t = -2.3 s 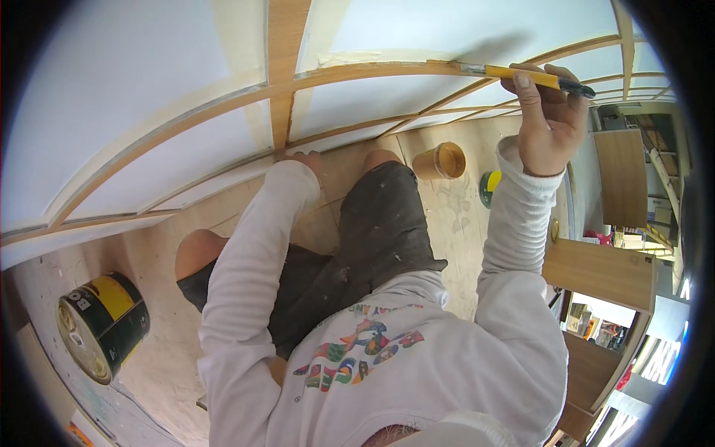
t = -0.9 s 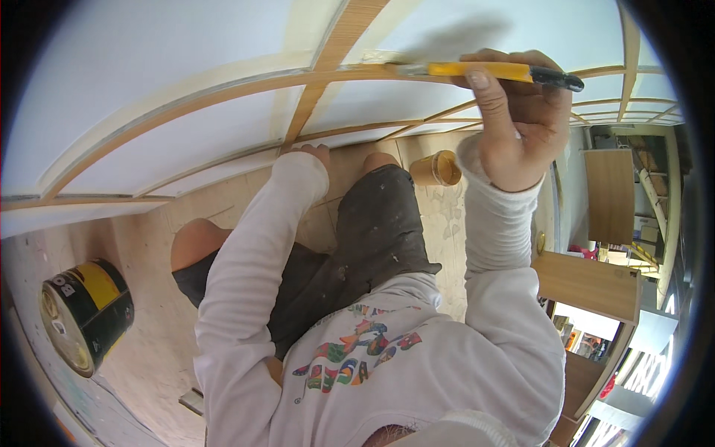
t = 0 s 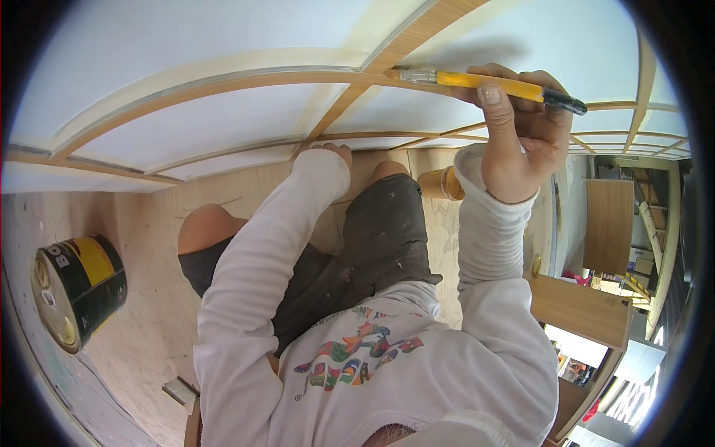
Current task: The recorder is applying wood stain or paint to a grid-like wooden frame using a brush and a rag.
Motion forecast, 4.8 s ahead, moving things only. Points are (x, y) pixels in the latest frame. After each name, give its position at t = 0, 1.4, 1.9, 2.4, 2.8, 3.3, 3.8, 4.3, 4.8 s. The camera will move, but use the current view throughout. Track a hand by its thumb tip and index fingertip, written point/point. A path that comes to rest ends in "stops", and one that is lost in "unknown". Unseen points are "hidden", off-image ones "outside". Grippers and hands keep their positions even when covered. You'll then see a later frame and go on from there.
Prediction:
yellow-handled paintbrush: (487, 85) (473, 95) (550, 132) (553, 128) (590, 133) (502, 186) (463, 184) (467, 186) (470, 197)
left hand: (333, 167)/(334, 155) (333, 172)/(331, 153) (331, 183)/(326, 156) (331, 187)/(326, 159) (329, 184)/(326, 155) (322, 185)/(319, 157) (308, 189)/(307, 158) (305, 187)/(302, 156) (308, 197)/(302, 168)
right hand: (488, 85)/(519, 70) (467, 99)/(506, 81) (543, 128)/(561, 128) (547, 126)/(565, 127) (580, 128)/(595, 125) (503, 183)/(511, 179) (463, 182)/(471, 176) (466, 183)/(475, 180) (478, 202)/(478, 200)

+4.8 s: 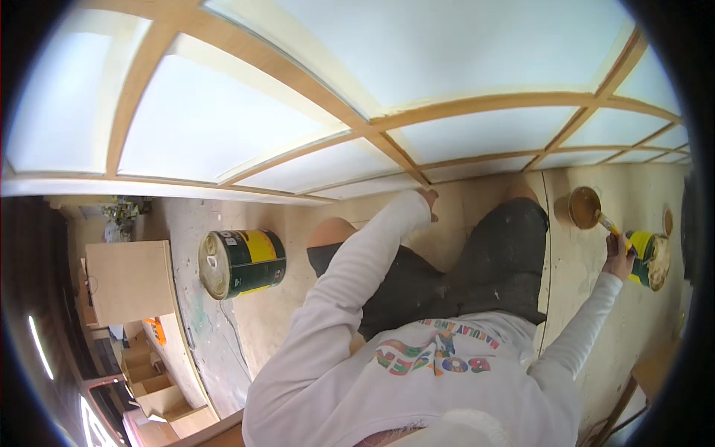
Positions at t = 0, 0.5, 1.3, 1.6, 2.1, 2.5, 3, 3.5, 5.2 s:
yellow-handled paintbrush: (612, 229) (560, 111) outside outside outside (414, 23) (417, 57) (403, 2) (606, 214)
left hand: (435, 220)/(434, 194) (435, 232)/(430, 204) (440, 225)/(435, 196) (441, 225)/(436, 196) (440, 225)/(436, 197) (438, 226)/(435, 198) (430, 231)/(428, 202) (423, 243)/(420, 219) unknown
right hand: (620, 235)/(621, 233) (595, 129)/(604, 95) outside outside outside (405, 20)/outside (414, 62)/(449, 37) (379, 15)/outside (600, 211)/(608, 203)

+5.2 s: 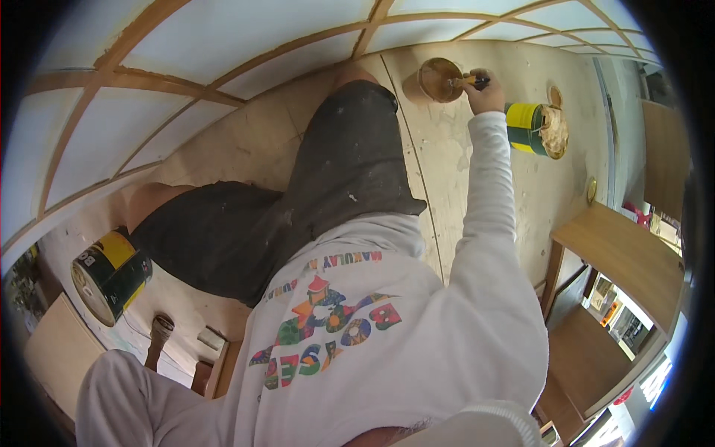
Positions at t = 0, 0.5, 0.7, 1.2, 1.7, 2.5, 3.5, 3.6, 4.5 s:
yellow-handled paintbrush: (468, 80) (483, 85) (491, 92) (491, 77) (167, 4) (130, 8) (115, 12) hidden hidden
right hand: (460, 78)/(469, 70) (479, 81)/(488, 72) (488, 87)/(498, 80) (503, 78)/(501, 74) outside (132, 6)/outside (121, 14)/outside unknown

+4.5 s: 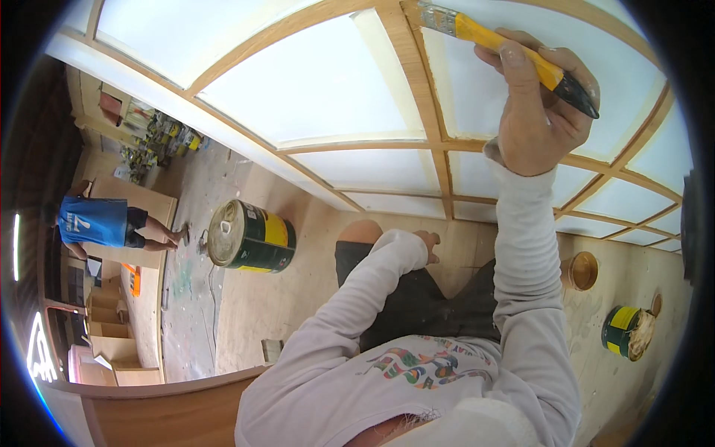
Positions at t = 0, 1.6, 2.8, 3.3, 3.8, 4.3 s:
yellow-handled paintbrush: (503, 47) (619, 288) (603, 282) (609, 296) (594, 266) (600, 280)
left hand: (436, 259)/(435, 238) (436, 249)/(438, 229) (440, 259)/(443, 239) (446, 261)/(448, 240) (445, 283)/(448, 264) (443, 290)/(450, 270)
right hand: (518, 52)/(542, 43) (621, 279)/(623, 272) (603, 282)/(612, 280) (608, 293)/(614, 290) (603, 274)/(598, 266) (604, 295)/(604, 285)

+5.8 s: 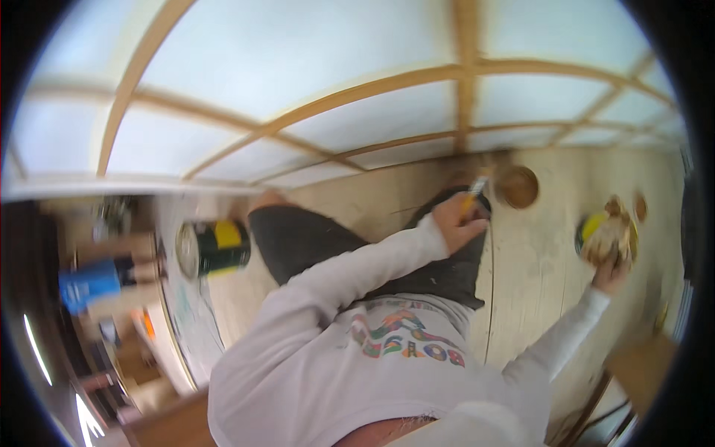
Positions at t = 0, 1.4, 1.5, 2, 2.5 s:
yellow-handled paintbrush: (470, 199) (230, 193) (226, 194) (219, 201) (229, 196)
stained rag: (611, 236) (219, 238) (214, 242) (166, 126) (163, 103)
left hand: (484, 225)/(476, 211) (255, 194)/(242, 201) (249, 192)/(241, 200) (238, 194)/(229, 205) (248, 189)/(236, 199)
right hand: (615, 248)/(619, 235) (260, 216)/(258, 190) (254, 228)/(248, 197) (192, 112)/(153, 105) (192, 97)/(145, 94)

